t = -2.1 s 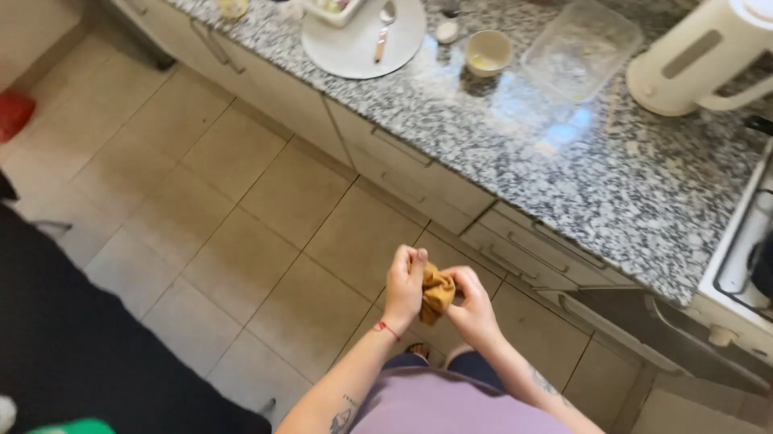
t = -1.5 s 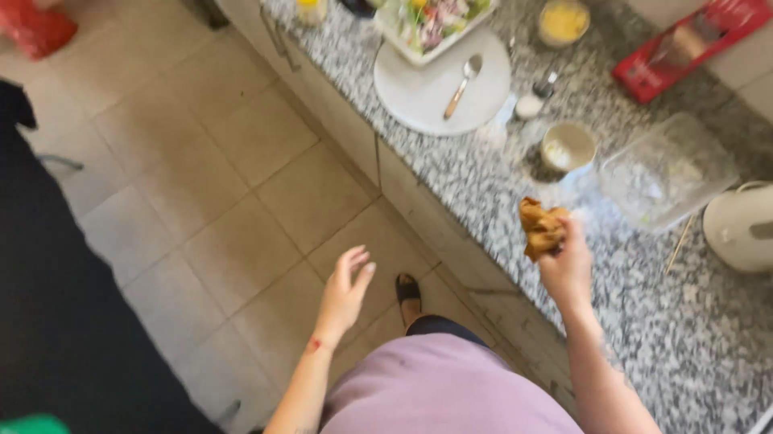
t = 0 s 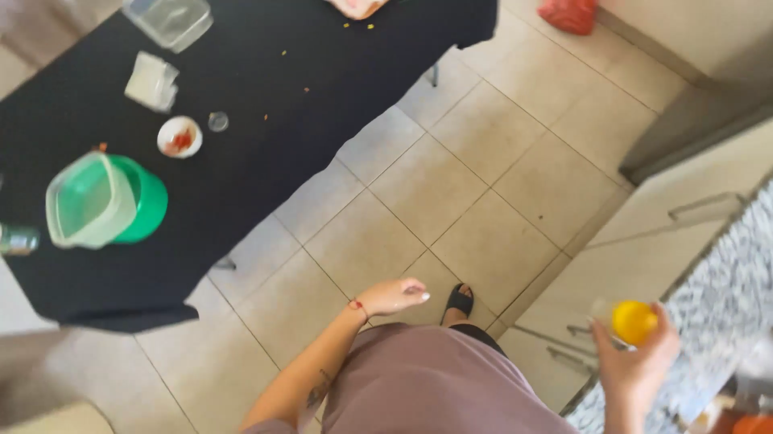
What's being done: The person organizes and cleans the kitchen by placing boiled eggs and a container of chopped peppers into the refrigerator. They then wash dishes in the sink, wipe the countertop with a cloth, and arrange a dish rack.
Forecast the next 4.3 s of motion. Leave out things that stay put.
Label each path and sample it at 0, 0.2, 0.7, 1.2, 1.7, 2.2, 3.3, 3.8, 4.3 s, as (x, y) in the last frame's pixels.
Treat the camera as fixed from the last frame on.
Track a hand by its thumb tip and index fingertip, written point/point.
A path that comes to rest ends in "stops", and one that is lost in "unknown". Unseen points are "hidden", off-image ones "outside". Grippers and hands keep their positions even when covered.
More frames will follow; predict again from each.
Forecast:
small jar with yellow lid: (628, 323) (561, 227) (445, 147) outside outside outside (641, 10) (744, 180) outside
clear rectangular plastic tray with yolk crumbs: hidden hidden outside outside outside outside (663, 90) (712, 272) (717, 325)
peeled boiled egg: hidden hidden hidden outside outside outside (688, 50) (761, 243) (769, 311)
peeled boiled egg: hidden hidden hidden outside outside outside (639, 54) (699, 224) (705, 277)
left hand: (427, 296)/(423, 290) (494, 251)/(485, 229) (444, 127)/(435, 127) outside outside outside outside/(677, 23) outside outside
right hand: (596, 325)/(659, 305) (534, 247)/(570, 198) (461, 164)/(455, 104) outside outside outside (676, 109)/(693, 122) (711, 302)/(710, 317) (708, 378)/(702, 389)

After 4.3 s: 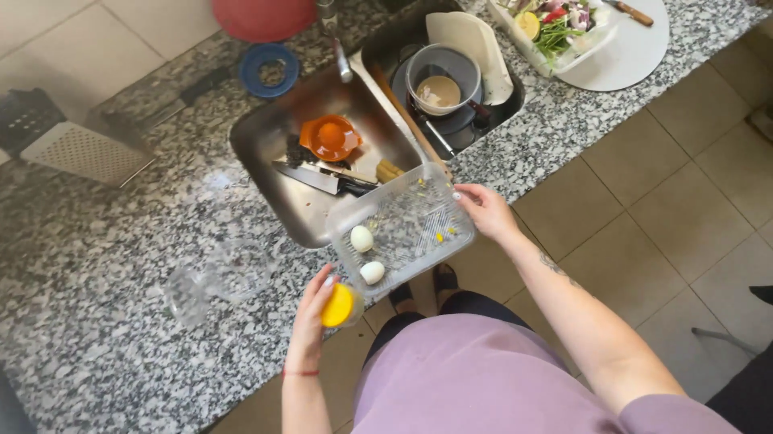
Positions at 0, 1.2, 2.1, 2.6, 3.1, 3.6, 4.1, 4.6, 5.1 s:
small jar with yellow lid: (341, 305) (543, 117) stops
clear rectangular plastic tray with yolk crumbs: (401, 231) (409, 214) stops
round clear plastic container: (442, 80) (443, 67) (310, 157) (296, 159) (282, 161) stops
black bowl: hidden hidden (436, 88) (424, 75) (375, 91) (366, 98) (332, 126) (304, 153) (325, 136)
yellow sponge: (389, 172) (389, 172) (389, 172) (389, 172) (389, 172) (389, 172) (389, 172) (340, 120) (346, 106)
left hand: (332, 281)/(330, 265) (438, 95)/(425, 92) (308, 192)/(297, 188) (316, 82)/(291, 88) outside outside (325, 121)/(326, 119) (301, 156)/(292, 152) (334, 143)/(332, 136)
right hand: (457, 195)/(457, 185) (552, 88)/(549, 73) (455, 65)/(451, 69) (456, 58)/(453, 62) (386, 82)/(378, 83) (365, 81)/(356, 81) (341, 108)/(340, 99) (338, 129)/(346, 123) (323, 113)/(324, 113)

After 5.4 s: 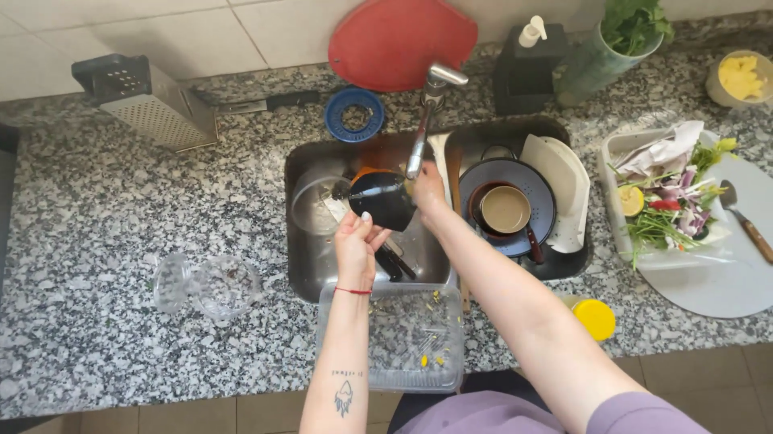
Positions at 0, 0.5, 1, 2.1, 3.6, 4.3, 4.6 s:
black bowl: (383, 200) (383, 192) (396, 200) (397, 201) (432, 200) (341, 189) (328, 194)
yellow sponge: (411, 187) (417, 202) (423, 198) hidden (393, 254) stops
left hand: (367, 214)/(367, 207) (351, 201)/(352, 195) (389, 193)/(373, 183) (393, 173)/(383, 164) (414, 197)/(422, 207) (350, 196)/(353, 166) (355, 212)/(370, 189)
right hand: (410, 163)/(409, 167) (418, 166)/(408, 171) (419, 186)/(418, 181) (408, 222)/(416, 221) (437, 239)/(434, 236) (467, 119)/(454, 82) (478, 130)/(458, 88)

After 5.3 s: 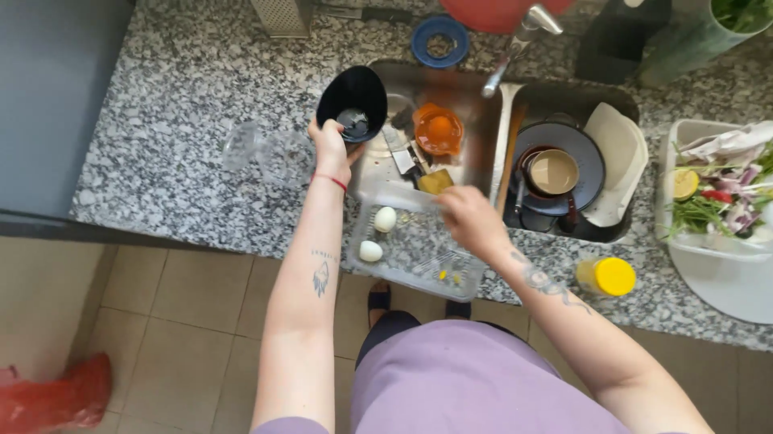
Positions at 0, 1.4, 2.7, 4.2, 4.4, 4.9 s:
small jar with yellow lid: (608, 276) (608, 276) (562, 210) outside outside outside
peeled boiled egg: (384, 219) (311, 187) (327, 212) outside outside outside
black bowl: (353, 105) (246, 195) (339, 214) outside outside outside
left hand: (342, 125)/(319, 115) (284, 184)/(300, 184) (299, 220)/(324, 209) outside outside outside
right hand: (445, 218)/(433, 201) (358, 256)/(361, 234) (538, 223)/(593, 193) outside outside outside

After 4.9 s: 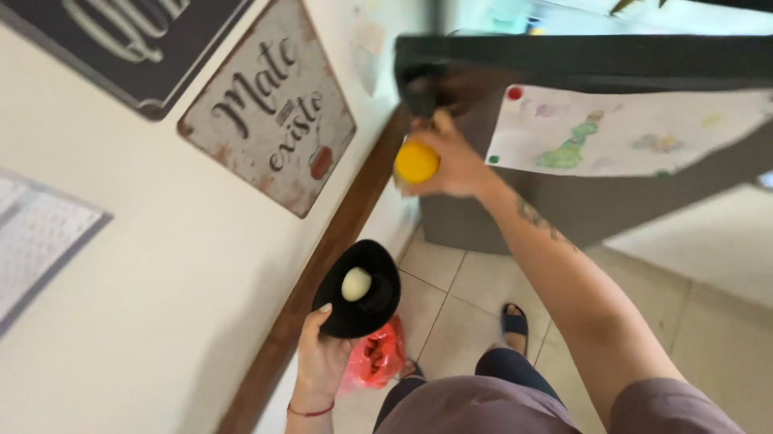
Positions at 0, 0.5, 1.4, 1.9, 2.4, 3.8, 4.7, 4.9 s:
small jar with yellow lid: (415, 164) outside (691, 383) (690, 342) (625, 257) (745, 238) stops
peeled boiled egg: (356, 285) (369, 320) (511, 326) (555, 199) (608, 96) (636, 84) stops
black bowl: (358, 289) (370, 323) (518, 331) (569, 196) (620, 93) (637, 87) stops
dark grey refrigerator door: (592, 139) (593, 272) (735, 310) stops
left hand: (330, 305)/(346, 287) (343, 323)/(368, 312) (485, 331)/(490, 315) (546, 199)/(540, 191) (611, 115)/(597, 100) (575, 233)/(572, 240) outside outside
right hand: (406, 192)/(406, 146) outside unknown

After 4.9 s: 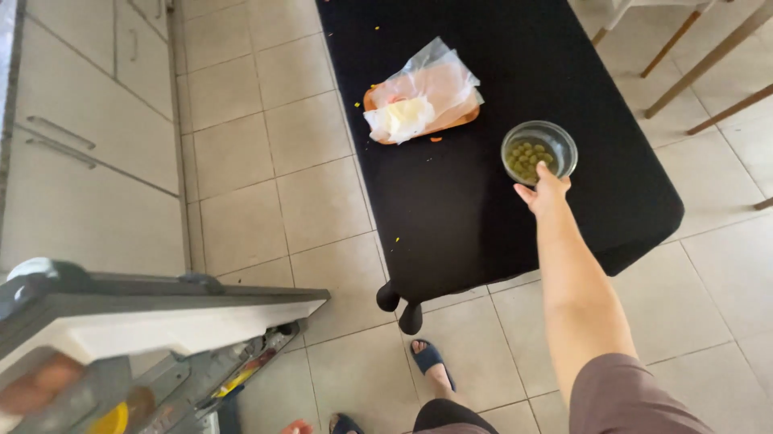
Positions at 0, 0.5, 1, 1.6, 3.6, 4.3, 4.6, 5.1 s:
dark grey refrigerator door: (145, 356) (145, 356) (145, 356) (145, 356) (145, 356) (5, 427) outside outside
clear bowl of green olives: (539, 153) (501, 166) (296, 366) outside hidden hidden hidden hidden
left hand: (298, 415)/(306, 409) (361, 347)/(361, 336) (257, 405)/(250, 376) outside outside outside outside unknown
right hand: (541, 161)/(558, 170) (516, 199)/(535, 169) (354, 352)/(324, 302) outside outside outside outside outside

